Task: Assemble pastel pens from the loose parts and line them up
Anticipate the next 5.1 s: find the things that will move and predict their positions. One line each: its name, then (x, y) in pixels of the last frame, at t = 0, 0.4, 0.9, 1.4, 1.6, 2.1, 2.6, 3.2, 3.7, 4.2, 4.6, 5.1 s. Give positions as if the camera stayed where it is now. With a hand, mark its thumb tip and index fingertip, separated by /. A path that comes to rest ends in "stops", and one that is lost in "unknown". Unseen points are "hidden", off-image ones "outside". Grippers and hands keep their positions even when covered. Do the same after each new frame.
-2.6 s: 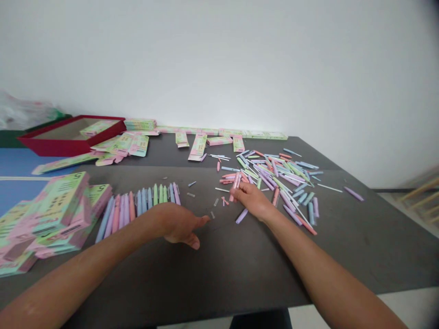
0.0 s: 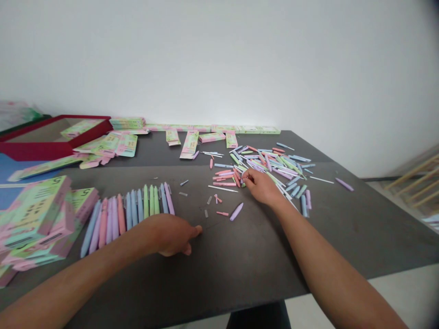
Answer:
pink pen barrel: hidden hidden hidden (222, 175) (222, 175) (220, 173) (217, 190) (206, 190) (175, 193) (180, 201) (183, 210) (183, 209)
tiny pink clicker piece: (219, 199) (219, 199) (219, 199) (219, 199) (219, 199) (219, 199) (219, 199) (219, 199) (219, 199) (219, 199) (221, 194) (222, 178)
left hand: (186, 252)/(201, 228) (186, 251)/(200, 228) (187, 251)/(202, 228) (189, 251)/(202, 227) (189, 253)/(203, 227) (187, 256)/(203, 230) (185, 256)/(200, 229) (180, 219)/(188, 182) unknown
right hand: (246, 181)/(244, 181) (246, 181)/(244, 183) (248, 179)/(247, 182) (240, 177)/(239, 179) (229, 176)/(229, 175) (229, 176)/(228, 177) (221, 193)/(220, 193) (219, 185)/(214, 190) (183, 196)/(175, 186) (224, 199)/(224, 196) (228, 196)/(226, 198) (230, 185)/(224, 177)

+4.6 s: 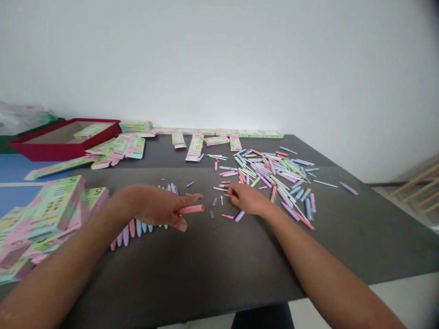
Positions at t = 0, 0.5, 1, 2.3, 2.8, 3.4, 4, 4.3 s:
pink pen barrel: (191, 209) (190, 209) (182, 199) (188, 206) (187, 205) (174, 189) (176, 191) (179, 195)
tiny pink clicker piece: (227, 196) (229, 179) (240, 174) hidden hidden hidden hidden hidden
left hand: (184, 227)/(200, 195) (181, 225)/(200, 198) (176, 218)/(193, 198) (178, 223)/(186, 213) (178, 223)/(183, 217) (167, 208)/(166, 208) (166, 209)/(167, 210) (171, 213)/(169, 215)
right hand: (233, 198)/(231, 199) (236, 186)/(230, 179) (238, 183)/(241, 186) (229, 190)/(219, 186) (247, 179)/(240, 169) (244, 178)/(239, 167) (242, 181)/(236, 169) (244, 180)/(239, 171)

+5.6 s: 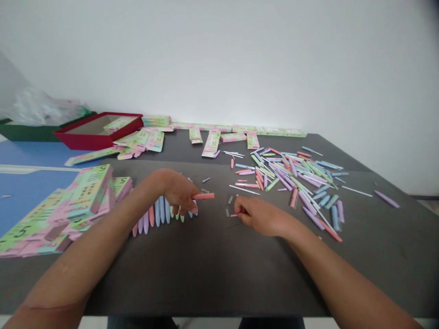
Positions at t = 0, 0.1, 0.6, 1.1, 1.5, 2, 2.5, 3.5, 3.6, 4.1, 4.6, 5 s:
pink pen barrel: (202, 196) (204, 197) (205, 198) (206, 201) (207, 202) (208, 203) (209, 206) stops
small pink pen plunger: (235, 216) (234, 216) (232, 216) (232, 215) (232, 213) (232, 213) (231, 214) hidden hidden (224, 209) (224, 207) (224, 205)
left hand: (188, 212)/(192, 216) (190, 214)/(193, 217) (196, 216)/(193, 217) (199, 218)/(193, 219) (199, 219)/(194, 221) (200, 221)/(194, 223) (200, 223)/(194, 224) (200, 226)/(196, 225) (200, 226)/(196, 225) (200, 227)/(199, 224) (199, 226)/(198, 223) (198, 224)/(203, 220)
right hand: (241, 216)/(238, 216) (240, 217)/(237, 217) (236, 218)/(233, 217) (236, 216)/(233, 215) (236, 216)/(235, 213) (235, 217)/(233, 213) (234, 218)/(231, 214) (224, 214)/(224, 212) (224, 212)/(224, 213) (227, 209)/(227, 208) (228, 209)/(228, 208) (230, 206)/(228, 206)

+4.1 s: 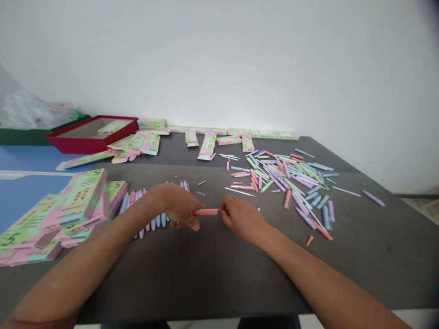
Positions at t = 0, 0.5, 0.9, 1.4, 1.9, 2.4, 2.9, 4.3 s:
small pink pen plunger: (220, 211) (220, 209) (219, 208) (221, 210) (223, 221) (222, 222) (235, 212) hidden
right hand: (223, 212)/(223, 210) (224, 211)/(224, 211) (225, 209)/(223, 208) (225, 211)/(224, 210) (229, 216)/(223, 209) (227, 220)/(226, 216) (239, 196)/(238, 196) (231, 201)/(226, 200)

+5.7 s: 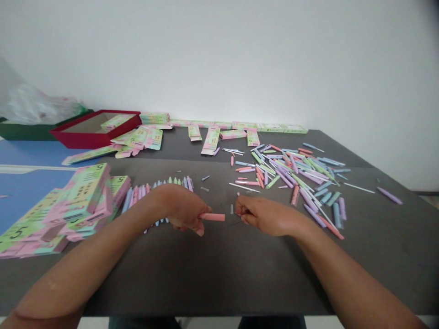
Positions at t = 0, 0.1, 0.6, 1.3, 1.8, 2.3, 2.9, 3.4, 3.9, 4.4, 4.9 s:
pink pen barrel: (213, 217) (212, 218) (214, 218) (214, 219) (215, 219) (214, 218) (215, 221) (215, 224) (217, 226) (218, 228) (219, 231)
small pink pen plunger: hidden (236, 217) (236, 217) (236, 215) (236, 215) (236, 214) (235, 217) (235, 216) (235, 215) (231, 211) (232, 206)
left hand: (200, 233)/(202, 226) (199, 234)/(200, 226) (200, 235)/(203, 224) (201, 236)/(207, 219) (201, 236)/(204, 219) (200, 234)/(206, 216) (201, 238)/(207, 219) (202, 240)/(207, 221) (203, 242)/(207, 224) (203, 244)/(207, 226) (204, 248)/(209, 228)
right hand: (245, 218)/(241, 216) (245, 220)/(240, 218) (241, 219)/(237, 217) (242, 218)/(238, 215) (242, 217)/(238, 214) (241, 217)/(239, 214) (239, 220)/(237, 216) (241, 205)/(243, 204) (236, 215)/(240, 214) (232, 210)/(237, 211) (235, 206)/(238, 208)

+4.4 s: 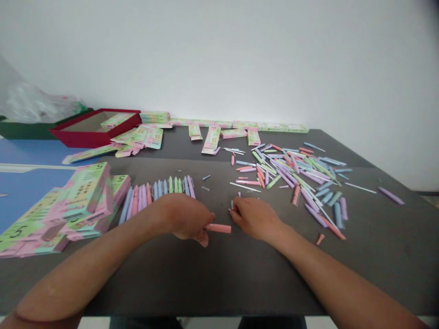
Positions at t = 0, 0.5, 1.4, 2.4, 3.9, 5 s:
small pink pen plunger: (231, 211) (232, 206) (240, 206) (237, 208) stops
right hand: (233, 210)/(238, 211) (235, 206)/(239, 208) (246, 193)/(246, 195) (238, 202)/(241, 203) (238, 209)/(239, 210) (236, 210)/(239, 209)

